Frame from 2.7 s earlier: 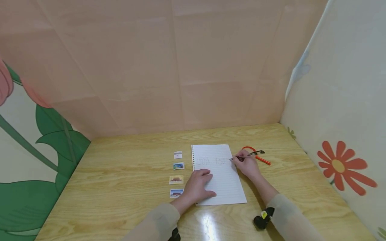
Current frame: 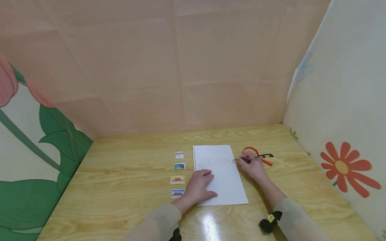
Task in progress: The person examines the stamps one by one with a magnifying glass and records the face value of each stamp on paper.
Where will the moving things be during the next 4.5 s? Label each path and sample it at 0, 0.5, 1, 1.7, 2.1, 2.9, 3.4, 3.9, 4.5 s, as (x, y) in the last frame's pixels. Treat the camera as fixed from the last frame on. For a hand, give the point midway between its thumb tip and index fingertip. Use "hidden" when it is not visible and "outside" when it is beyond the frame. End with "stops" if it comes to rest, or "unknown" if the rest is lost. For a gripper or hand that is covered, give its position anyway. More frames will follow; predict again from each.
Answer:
black and clear pen: (253, 157) (259, 158) (258, 162) (247, 172) (252, 170) (274, 165) (284, 163) (286, 166) (287, 168)
right hand: (246, 160) (250, 157) (249, 158) (247, 159) (249, 160) (272, 154) (282, 153) (285, 155) (286, 157)

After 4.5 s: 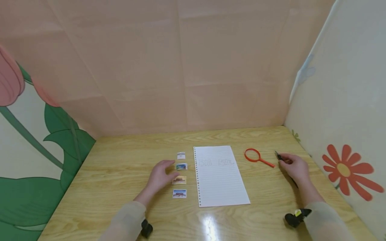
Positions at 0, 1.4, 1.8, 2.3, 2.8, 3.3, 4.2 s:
right hand: (287, 158) (272, 157) (272, 159) (272, 160) (270, 160) (268, 160) unknown

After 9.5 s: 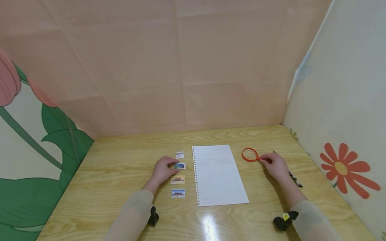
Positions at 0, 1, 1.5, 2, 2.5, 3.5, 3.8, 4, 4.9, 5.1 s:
black and clear pen: (288, 169) (287, 169) (287, 169) (287, 169) (286, 169) (283, 168) (273, 170) (267, 171) (238, 171) (235, 169)
right hand: (268, 160) (280, 153) (284, 155) (285, 157) (286, 158) (283, 156) (272, 157) (265, 159) (236, 159) (232, 159)

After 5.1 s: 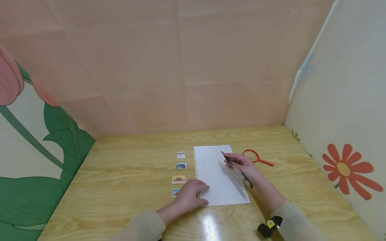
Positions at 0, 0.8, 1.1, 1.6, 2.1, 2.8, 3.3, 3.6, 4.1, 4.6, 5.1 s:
black and clear pen: (236, 169) (225, 163) (221, 166) (218, 167) (217, 166) (217, 170) (217, 170) (220, 168) (219, 170) (221, 166) (219, 167)
right hand: (234, 159) (217, 166) (214, 169) (213, 171) (212, 171) (212, 176) (212, 176) (215, 175) (214, 176) (215, 172) (214, 172)

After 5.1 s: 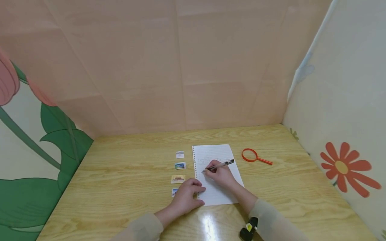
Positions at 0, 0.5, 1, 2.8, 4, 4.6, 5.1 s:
black and clear pen: (218, 166) (221, 167) (219, 171) (227, 167) (230, 165) (227, 166) (227, 166)
right hand: (214, 171) (216, 172) (215, 177) (221, 173) (224, 169) (221, 170) (221, 171)

